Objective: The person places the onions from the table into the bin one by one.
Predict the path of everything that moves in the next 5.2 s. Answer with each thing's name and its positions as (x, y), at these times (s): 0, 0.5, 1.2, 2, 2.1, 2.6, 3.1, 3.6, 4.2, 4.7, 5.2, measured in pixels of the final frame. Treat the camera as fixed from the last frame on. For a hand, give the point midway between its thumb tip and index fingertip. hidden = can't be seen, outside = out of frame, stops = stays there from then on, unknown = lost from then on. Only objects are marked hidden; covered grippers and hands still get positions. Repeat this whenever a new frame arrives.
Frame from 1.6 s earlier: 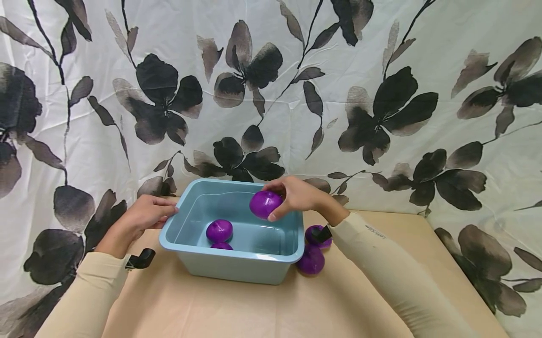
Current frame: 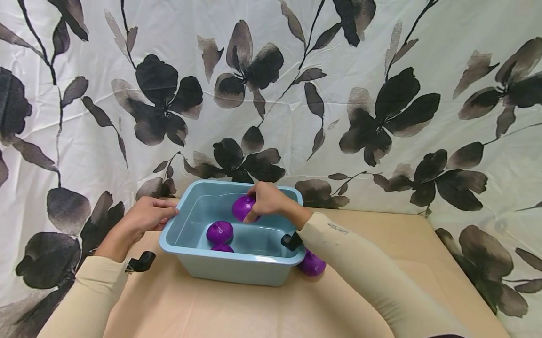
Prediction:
purple onion: (245, 208) (242, 212) (244, 223) (242, 226) (242, 226) (255, 243) stops
purple onion: (321, 240) (321, 240) (321, 240) (321, 240) (321, 240) (321, 240) (321, 240) (321, 240) (321, 236) (322, 236) (329, 228)
right hand: (251, 209) (249, 212) (250, 222) (247, 226) (248, 226) (250, 207) (297, 205) (333, 228) (325, 237) (327, 237) (334, 228)

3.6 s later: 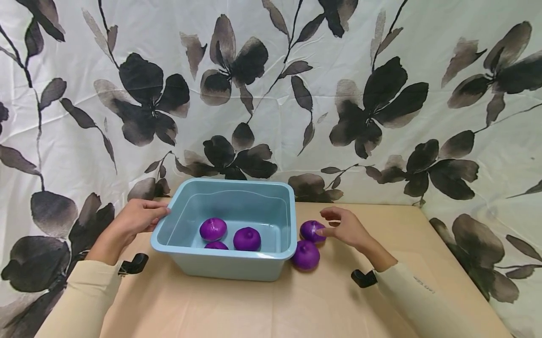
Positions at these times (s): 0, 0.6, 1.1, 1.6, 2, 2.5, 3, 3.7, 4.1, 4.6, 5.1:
purple onion: (313, 232) (312, 231) (313, 231) (318, 222) (315, 214) (295, 213) (272, 217) (250, 221) (240, 222) (228, 224) (229, 242)
right hand: (325, 222) (318, 232) (320, 231) (326, 222) (323, 216) (303, 214) (280, 217) (257, 222) (246, 221) (234, 224) (232, 243)

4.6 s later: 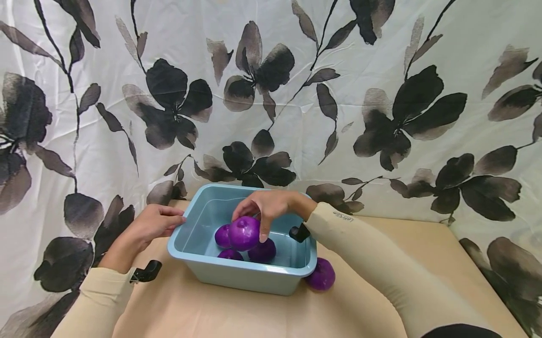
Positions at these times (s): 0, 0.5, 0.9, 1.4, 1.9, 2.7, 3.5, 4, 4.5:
purple onion: (245, 233) (244, 251) (244, 253) (245, 255) (253, 258) stops
right hand: (252, 233) (249, 253) (250, 257) (253, 259) (247, 254) (294, 229) (338, 261) (327, 271) (326, 276)

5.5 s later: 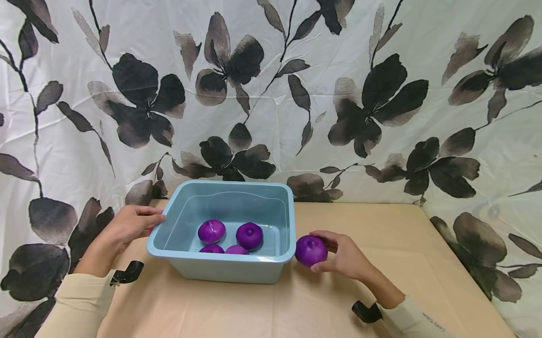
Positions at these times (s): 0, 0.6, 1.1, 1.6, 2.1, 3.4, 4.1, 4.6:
purple onion: (311, 251) (314, 245) (318, 240) (314, 235) (304, 230) (273, 217) (266, 215) (261, 219)
right hand: (316, 252) (320, 247) (325, 240) (322, 235) (310, 229) (278, 217) (271, 216) (265, 221)

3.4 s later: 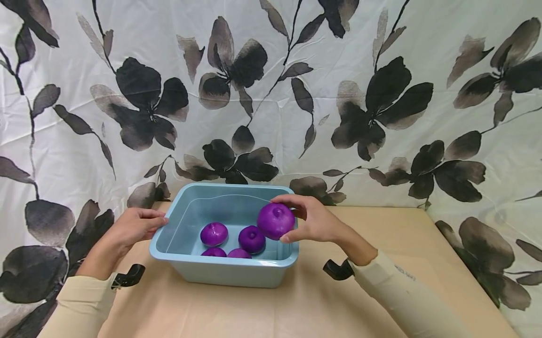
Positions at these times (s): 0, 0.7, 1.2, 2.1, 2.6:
purple onion: (276, 221) (269, 219) (264, 222) (258, 240) (263, 244)
right hand: (282, 221) (274, 220) (268, 225) (265, 243) (270, 247)

